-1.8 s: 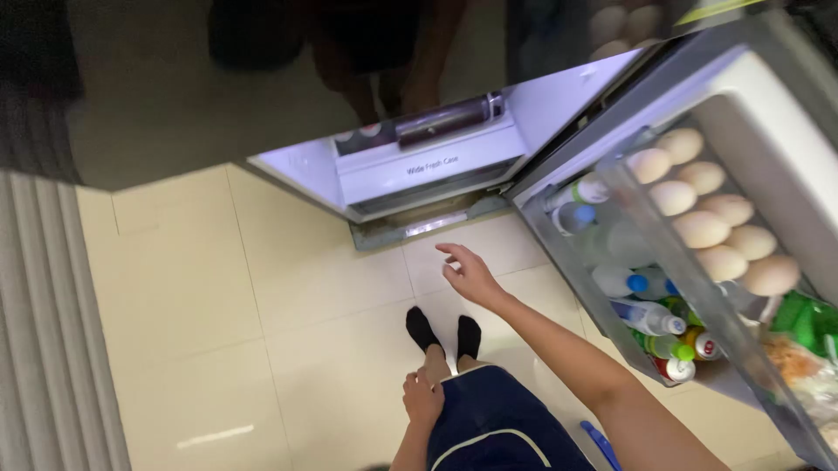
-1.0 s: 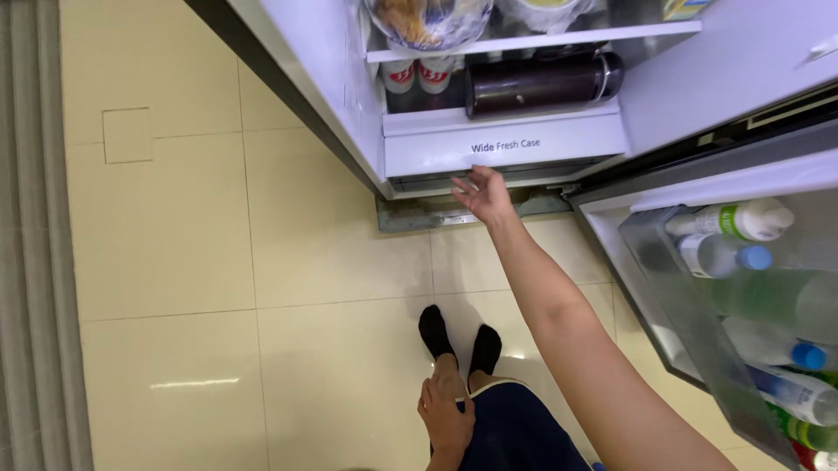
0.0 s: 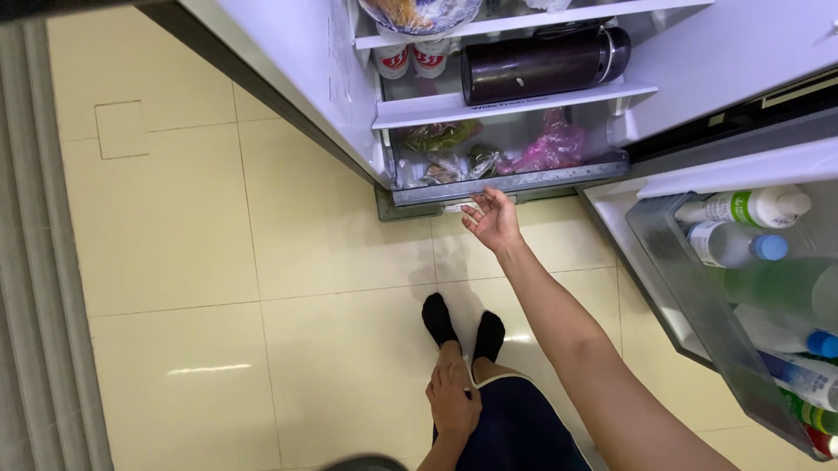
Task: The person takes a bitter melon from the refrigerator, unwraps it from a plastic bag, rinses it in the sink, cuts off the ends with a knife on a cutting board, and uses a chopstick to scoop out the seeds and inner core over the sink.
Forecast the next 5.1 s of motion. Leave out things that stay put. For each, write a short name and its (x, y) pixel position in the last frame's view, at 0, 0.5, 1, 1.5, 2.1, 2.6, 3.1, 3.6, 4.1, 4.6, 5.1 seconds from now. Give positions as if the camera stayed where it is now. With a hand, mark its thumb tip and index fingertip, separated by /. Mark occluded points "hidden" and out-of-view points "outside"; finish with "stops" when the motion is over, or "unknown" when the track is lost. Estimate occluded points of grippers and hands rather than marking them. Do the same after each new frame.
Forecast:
pink plastic bag: (439, 135) (439, 135) (439, 135) (435, 145) (436, 152) (477, 168) (480, 178) (493, 255) (544, 357) (581, 372) (595, 348)
left hand: (472, 389)/(458, 366) (477, 386)/(461, 357) (486, 384)/(472, 355) (476, 371)/(461, 343) (474, 383)/(462, 359) (474, 388)/(458, 362) (472, 394)/(457, 375) (469, 387)/(464, 372) (499, 408)/(494, 380) (529, 401)/(525, 387) (471, 232)/(468, 233)
right hand: (488, 187)/(480, 192) (489, 205)/(481, 210) (473, 181)/(476, 194) (428, 152)/(451, 117) (452, 151)/(457, 145) (502, 159)/(502, 154) (508, 175)/(511, 168) (512, 258)/(513, 250) (559, 352)/(562, 346) (594, 371)/(599, 367) (599, 347)/(597, 356)

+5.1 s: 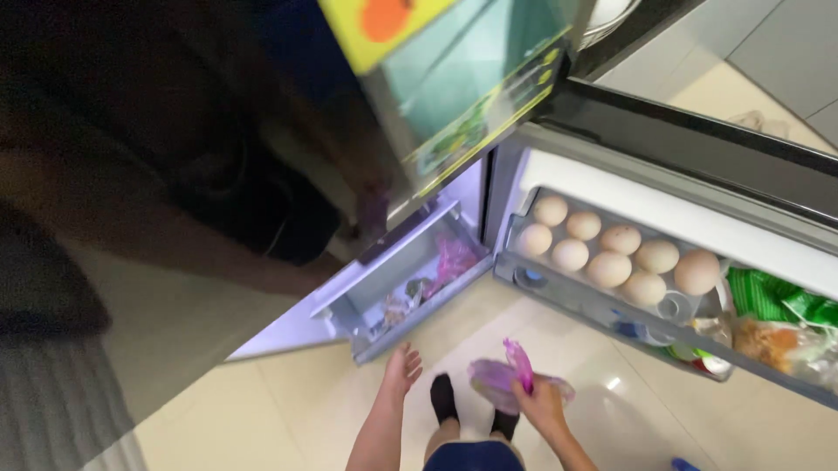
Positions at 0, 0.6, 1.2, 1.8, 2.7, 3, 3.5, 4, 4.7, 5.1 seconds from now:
pink plastic bag: (511, 381) (519, 385) (530, 391) (504, 377) (419, 395) (395, 427) (386, 416) (389, 393) outside outside
plastic-wrapped plate of meat: hidden hidden hidden hidden hidden hidden hidden (403, 300) (422, 389) (388, 418)
refrigerator door with shelves: (674, 249) (674, 249) (674, 249) (674, 249) (674, 249) (674, 249) (674, 249) (674, 249) (674, 249) (728, 233)
left hand: (406, 342)/(411, 341) (415, 320)/(414, 314) (405, 302)/(399, 293) (418, 314)/(415, 310) (423, 414)/(415, 402) (394, 422)/(390, 413) (376, 403)/(379, 401) (374, 365)/(381, 342) (411, 456)/(412, 425) outside/(384, 460)
right hand: (512, 379)/(523, 385) (518, 387)/(523, 382) (529, 393)/(535, 388) (504, 382)/(513, 379) (388, 246)/(391, 236) (366, 200)/(368, 195) (378, 194)/(376, 194) (445, 314)/(436, 291) (610, 381)/(614, 342) outside

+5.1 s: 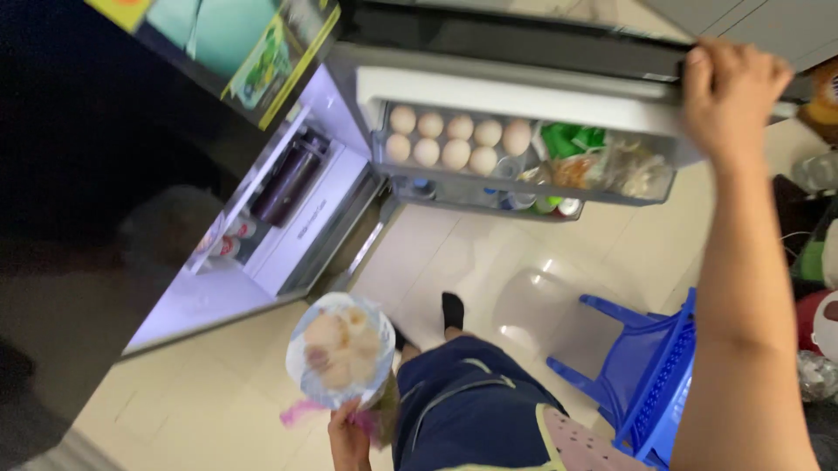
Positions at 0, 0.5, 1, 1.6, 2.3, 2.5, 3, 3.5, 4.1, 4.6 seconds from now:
pink plastic bag: (373, 419) (370, 418) (342, 448) outside outside outside (324, 437) (441, 310) (535, 118) outside
plastic-wrapped plate of meat: (340, 348) (347, 354) (326, 385) (291, 432) outside (261, 464) (321, 374) (491, 242) (626, 17) outside
refrigerator door with shelves: (550, 111) (529, 155) (471, 205) (411, 228) (308, 205) (318, 203) (297, 215) (297, 215) (297, 215) hidden
left hand: (354, 396)/(348, 381) (349, 404)/(344, 382) (328, 429)/(323, 402) (309, 469)/(307, 449) outside outside (315, 416)/(314, 387) (445, 284)/(451, 259) (554, 92)/(547, 77) outside
right hand: (700, 70)/(702, 54) (637, 196)/(675, 164) (531, 336)/(569, 289) (416, 448)/(425, 415) (182, 421)/(161, 387) (173, 407)/(136, 368) (372, 362)/(371, 340) (531, 268)/(518, 246) (651, 67)/(632, 51) outside

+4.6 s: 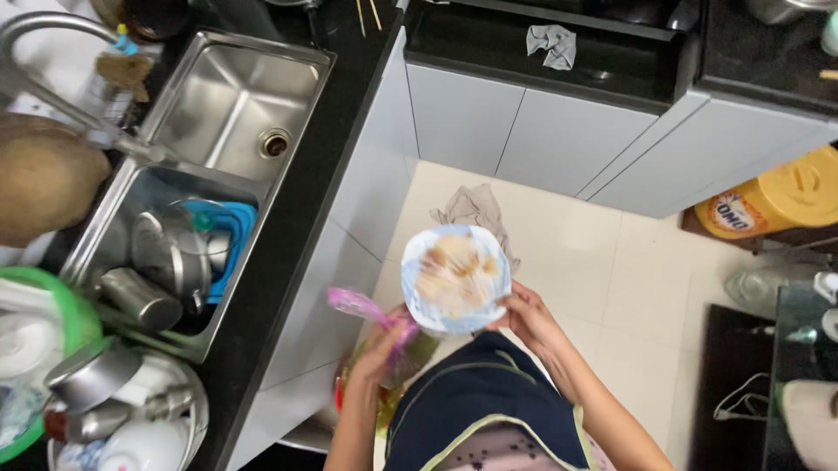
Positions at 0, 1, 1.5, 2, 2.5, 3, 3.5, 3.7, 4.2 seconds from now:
pink plastic bag: (403, 347) (354, 77) (352, 73) (352, 67) (352, 56) (348, 53) (323, 106) (328, 123) (319, 111)
plastic-wrapped plate of meat: (456, 277) outside outside outside outside stops
left hand: (411, 335)/(412, 315) (351, 70)/(350, 65) (346, 67)/(348, 65) (348, 65)/(348, 61) (347, 55)/(347, 52) (345, 54)/(345, 51) (321, 103)/(313, 102) (317, 123)/(307, 125) (326, 113)/(303, 110)
right hand: (500, 301)/(485, 282) outside outside outside outside outside (366, 5)/(358, 7) (329, 41)/(329, 49) (361, 32)/(361, 39)

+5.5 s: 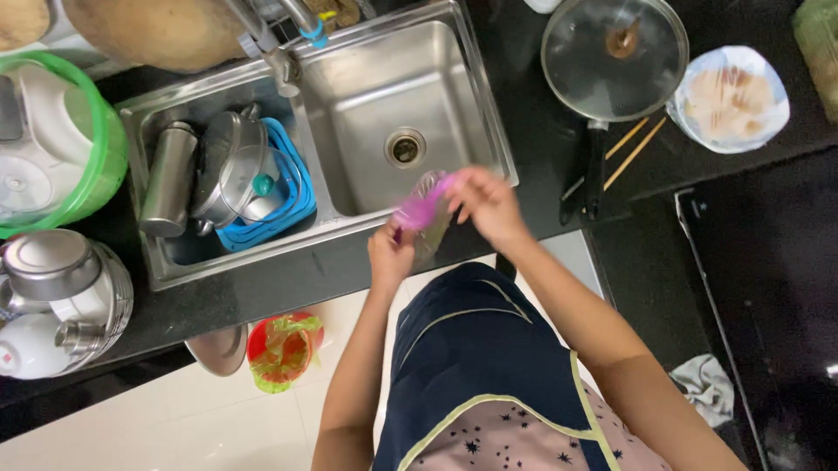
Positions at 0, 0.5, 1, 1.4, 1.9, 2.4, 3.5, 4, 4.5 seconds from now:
pink plastic bag: (422, 213) (437, 220) (414, 234) (416, 234) (411, 231) (406, 231) (401, 239) (405, 239) (394, 241)
green bitter melon: hidden hidden hidden hidden hidden hidden (408, 242) (397, 248) (391, 250)
left hand: (413, 230)/(412, 225) (411, 228)/(412, 218) (351, 245)/(346, 242) (399, 255)/(397, 237) (358, 241)/(358, 226) (340, 247)/(338, 242) (321, 282)/(334, 261) (374, 273)/(378, 257) (376, 273)/(319, 230)
right hand: (451, 195)/(444, 191) (429, 227)/(426, 206) (471, 216)/(472, 213) (431, 241)/(428, 228) (473, 214)/(478, 205) (501, 192)/(497, 182) (432, 246)/(420, 216) (419, 263)/(393, 225) (396, 239)/(392, 206)

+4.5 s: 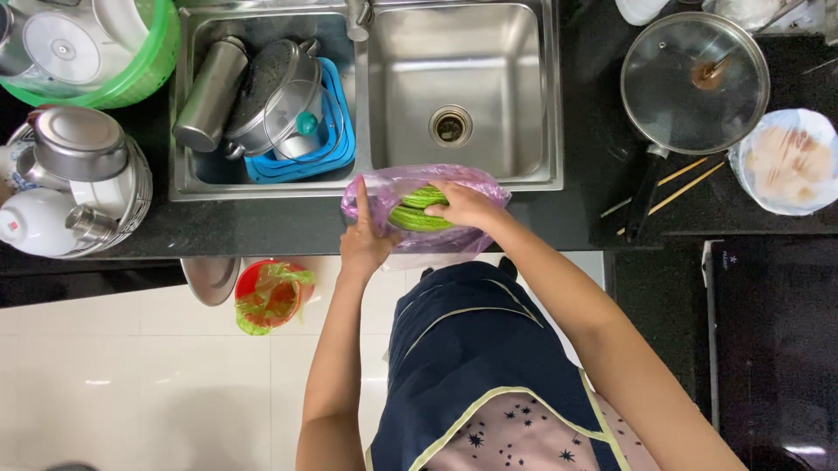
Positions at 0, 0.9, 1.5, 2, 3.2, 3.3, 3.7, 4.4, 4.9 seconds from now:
pink plastic bag: (424, 212) (407, 208) (417, 202) (426, 216) (427, 238) (421, 235) (423, 228) stops
green bitter melon: (426, 199) (452, 159) (564, 165) (579, 172) stops
green bitter melon: (419, 220) (416, 230) (422, 231) (428, 231) (449, 238) (442, 238) (428, 236) (438, 225) (424, 226)
left hand: (399, 238)/(356, 180) (347, 201)/(311, 180) (376, 220)/(328, 180) (416, 288)/(373, 206) (389, 286)/(353, 228) (397, 274)/(343, 224) (383, 244)/(343, 211) (371, 242)/(369, 226) (350, 239)/(352, 231)
right hand: (427, 211)/(430, 178) (468, 172)/(446, 159) (566, 143)/(565, 152) (568, 160)/(603, 153) (478, 263)/(466, 213) (467, 249)/(458, 214) (450, 246)/(455, 214) (448, 235)/(451, 206) (447, 236)/(449, 203)

